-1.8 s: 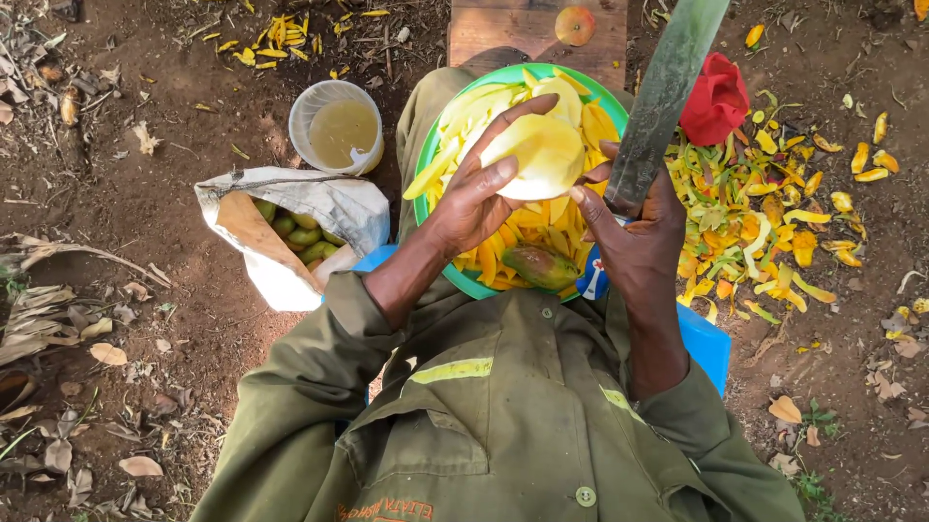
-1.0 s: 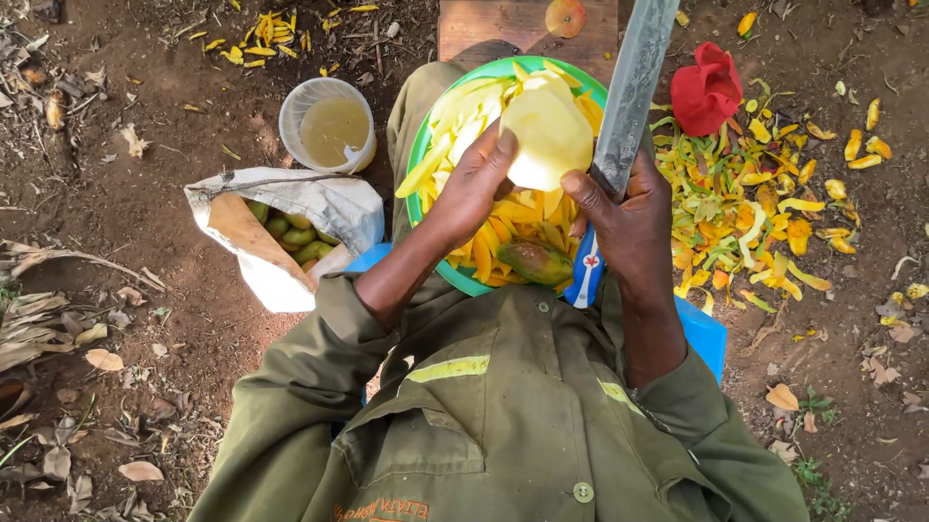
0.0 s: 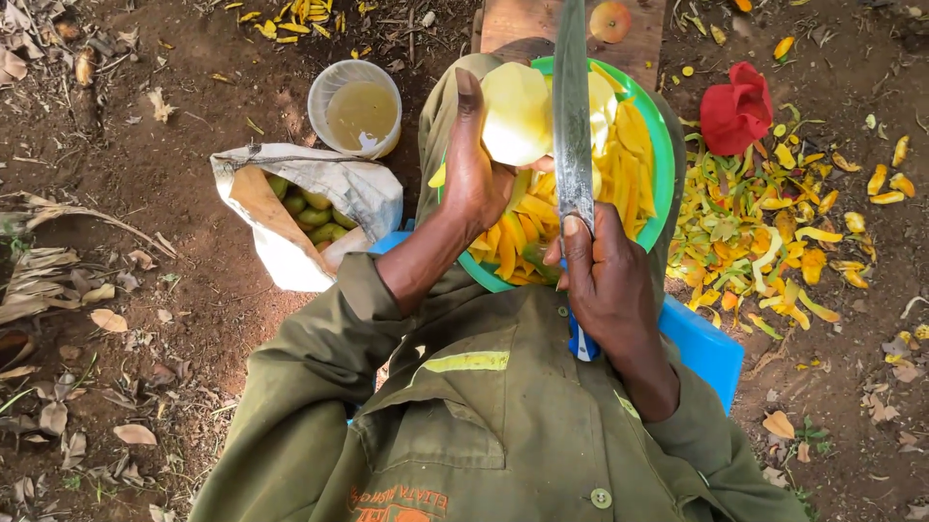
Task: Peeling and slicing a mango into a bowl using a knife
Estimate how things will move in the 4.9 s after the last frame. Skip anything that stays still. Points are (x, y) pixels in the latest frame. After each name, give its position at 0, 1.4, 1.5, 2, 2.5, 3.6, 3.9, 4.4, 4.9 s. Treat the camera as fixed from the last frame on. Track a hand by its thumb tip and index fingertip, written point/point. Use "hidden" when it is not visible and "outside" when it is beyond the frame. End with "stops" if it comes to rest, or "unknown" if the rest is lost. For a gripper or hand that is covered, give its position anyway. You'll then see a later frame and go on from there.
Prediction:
large knife with blue handle: (575, 174) (588, 168) (570, 194) (553, 198) (551, 190) (546, 196) (591, 171) (685, 154) (662, 164)
peeled mango: (517, 115) (551, 147) (543, 138) (564, 145) (562, 145) (556, 148) (555, 150) (600, 143) (579, 167)
left hand: (458, 84)/(530, 77) (540, 105)/(560, 101) (523, 95)/(540, 86) (530, 118)/(543, 101) (534, 111)/(537, 96) (504, 120)/(536, 108) (512, 111)/(534, 109) (576, 147)/(596, 92) (582, 161)/(619, 97)
right hand: (570, 223)/(572, 237) (580, 210)/(577, 237) (568, 239)/(559, 255) (549, 227)/(561, 245) (542, 217)/(550, 229) (541, 217)/(559, 212) (584, 209)/(583, 219) (583, 192)/(669, 161) (582, 212)/(640, 150)

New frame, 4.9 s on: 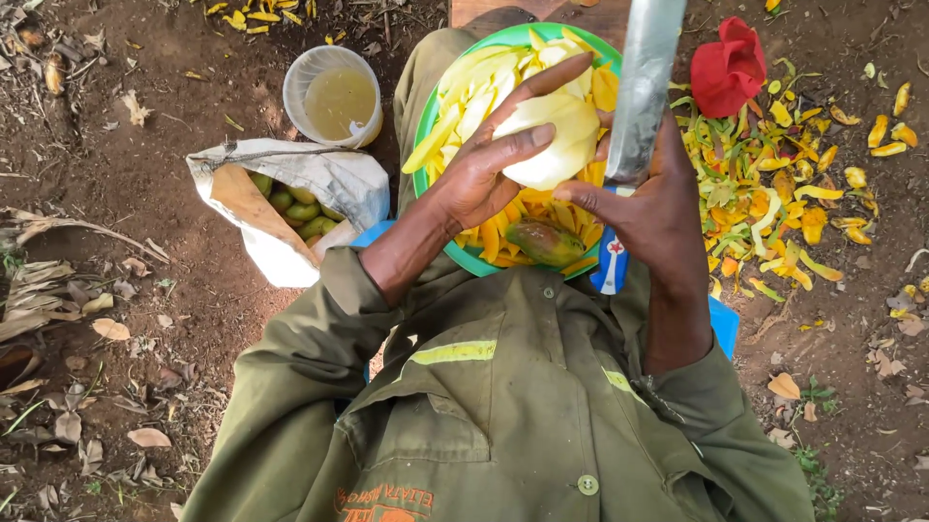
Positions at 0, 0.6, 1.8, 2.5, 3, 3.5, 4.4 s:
large knife with blue handle: (636, 130) (657, 118) (617, 118) (559, 134) (557, 140) (553, 146) (573, 137)
peeled mango: (547, 141) (555, 127) (516, 100) (508, 104) (514, 107) (514, 115) (509, 107)
left hand: (546, 134)/(585, 62) (521, 95)/(547, 55) (494, 97)/(539, 43) (489, 84)/(532, 38) (487, 95)/(538, 47) (513, 103)/(539, 57) (495, 90)/(528, 47)
right hand: (556, 188)/(613, 117) (557, 174)/(628, 102) (596, 165)/(617, 160) (560, 184)/(571, 164) (554, 191)/(567, 172) (542, 203)/(567, 161) (571, 192)/(564, 171)

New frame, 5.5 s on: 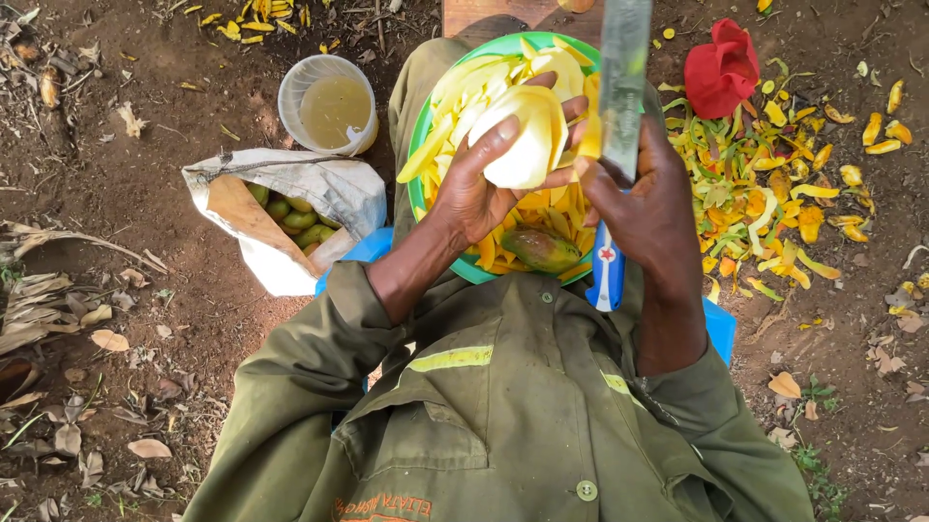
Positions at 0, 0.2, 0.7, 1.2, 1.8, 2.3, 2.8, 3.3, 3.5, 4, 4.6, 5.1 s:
large knife with blue handle: (620, 138) (636, 145) (578, 151) (535, 160) (541, 168) (546, 176) (532, 171) (536, 174) (549, 175) (575, 176) (603, 180) (602, 207)
peeled mango: (520, 136) (485, 107) (461, 89) (481, 110) (488, 116) (499, 124) (504, 124) (498, 118) (494, 116) (497, 119) (507, 128) (488, 112)
left hand: (515, 126)/(549, 79) (465, 94)/(506, 48) (448, 78)/(470, 33) (475, 98)/(495, 48) (497, 116)/(510, 56) (510, 124)/(523, 71) (505, 117)/(528, 76) (501, 112)/(531, 71) (501, 107)/(514, 61) (493, 99)/(516, 72) (501, 127)/(535, 67) (479, 107)/(509, 52)
right hand: (579, 163)/(586, 132) (590, 180)/(615, 163) (543, 188)/(567, 190) (535, 207)/(548, 200) (541, 224)/(556, 206) (542, 232)/(561, 210) (530, 231)/(543, 219) (537, 229)/(549, 218) (551, 230)/(563, 232) (573, 215)/(550, 214) (595, 218)/(589, 227) (595, 239)/(601, 255)

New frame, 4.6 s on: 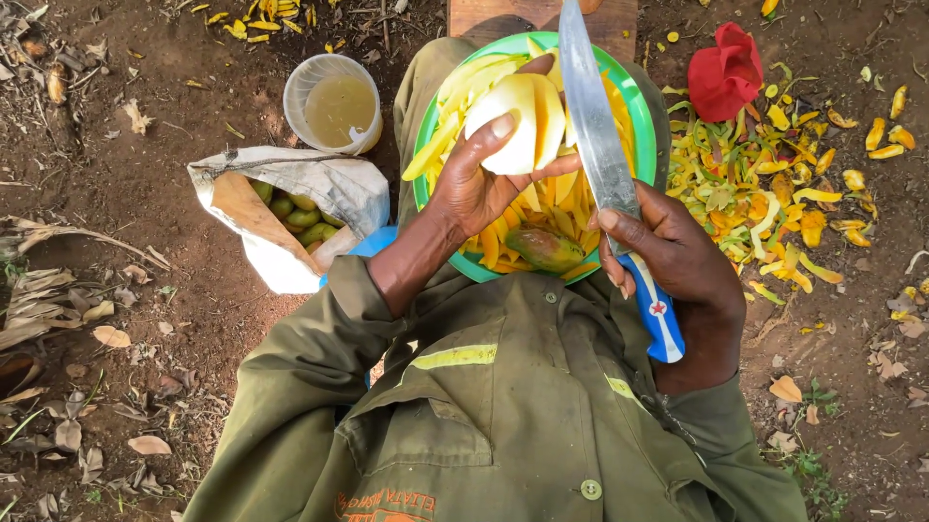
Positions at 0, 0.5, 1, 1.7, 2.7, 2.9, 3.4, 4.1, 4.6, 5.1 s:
large knife with blue handle: (610, 177) (609, 204) (617, 214) (661, 190) (646, 143) (594, 137) (531, 151) (550, 171) (538, 174) (552, 178)
peeled mango: (515, 123) (497, 107) (491, 101) (490, 99) (481, 92) (487, 95) (481, 100) (501, 117) (513, 119) (509, 119)
left hand: (510, 122)/(543, 63) (488, 102)/(518, 48) (482, 98)/(514, 39) (484, 97)/(508, 36) (485, 91)/(504, 35) (483, 95)/(508, 33) (485, 89)/(497, 43) (514, 115)/(528, 64) (518, 109)/(543, 74) (524, 121)/(541, 72)
right hand: (602, 215)/(595, 224) (601, 236)/(607, 252) (609, 250)/(617, 264) (638, 240)/(641, 249) (597, 162)/(622, 145) (559, 170)/(582, 151) (536, 199)/(550, 197) (551, 227)/(568, 204) (532, 227)/(549, 212) (553, 230)/(570, 223)

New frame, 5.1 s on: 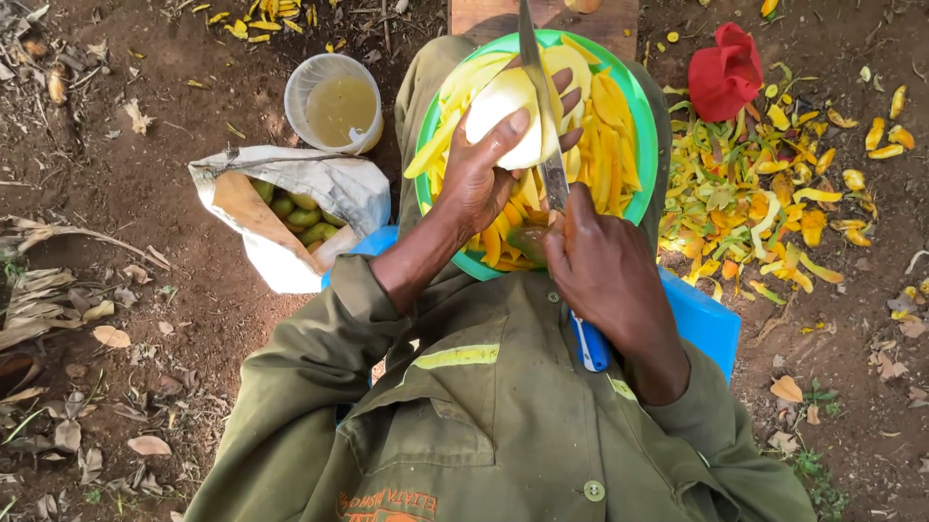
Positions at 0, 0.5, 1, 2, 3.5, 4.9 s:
large knife with blue handle: (555, 177) (599, 138) (628, 142) (538, 149) (545, 167) (557, 168)
peeled mango: (512, 117) (526, 125) (525, 126) (482, 97) (502, 113) (503, 117)
left hand: (527, 120)/(544, 71) (529, 114)/(548, 68) (535, 127)/(541, 86) (479, 82)/(492, 39) (517, 109)/(526, 60) (514, 100)/(547, 77)
right hand: (556, 229)/(573, 221) (556, 166)/(584, 157) (577, 156)/(598, 137) (538, 199)/(550, 190) (543, 225)/(560, 203) (559, 220)/(576, 213)

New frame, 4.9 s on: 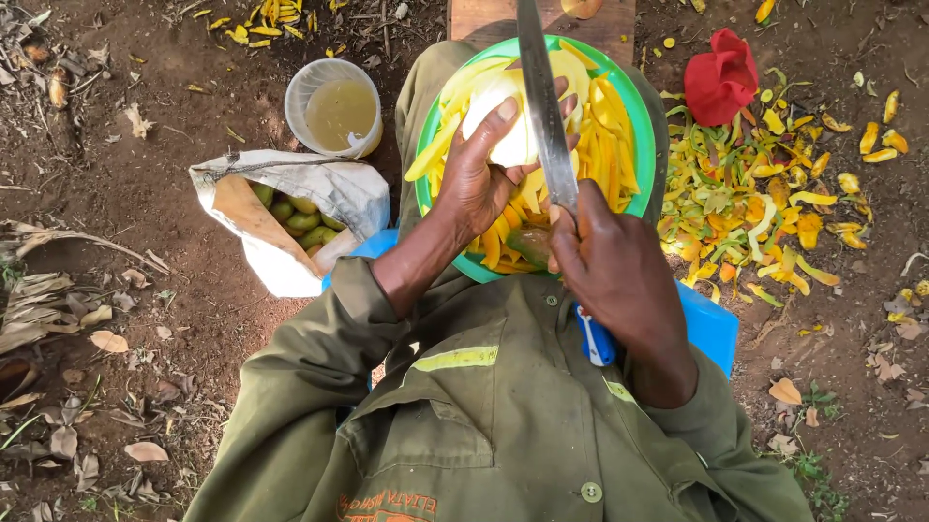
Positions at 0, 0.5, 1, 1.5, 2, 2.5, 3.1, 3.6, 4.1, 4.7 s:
large knife with blue handle: (557, 171) (595, 128) (601, 128) (632, 126) (603, 112) (631, 110) (559, 149) (550, 147) (548, 152) (541, 159)
peeled mango: (504, 120) (522, 132) (526, 135) (515, 125) (521, 133) (500, 117) (496, 115) (489, 111) (489, 112) (496, 119)
left hand: (515, 104)/(546, 82) (537, 134)/(547, 74) (549, 144)/(551, 75) (524, 123)/(535, 67) (527, 129)/(550, 81) (503, 115)/(525, 69) (500, 114)/(504, 80) (499, 104)/(506, 77) (505, 102)/(516, 56) (511, 114)/(522, 73)
right hand: (559, 223)/(576, 215) (541, 166)/(565, 151) (560, 160)/(576, 151) (584, 163)/(599, 145) (562, 149)/(572, 121) (581, 147)/(604, 119) (566, 193)/(569, 177) (549, 194)/(563, 189) (550, 196)/(562, 193) (536, 210)/(553, 191)

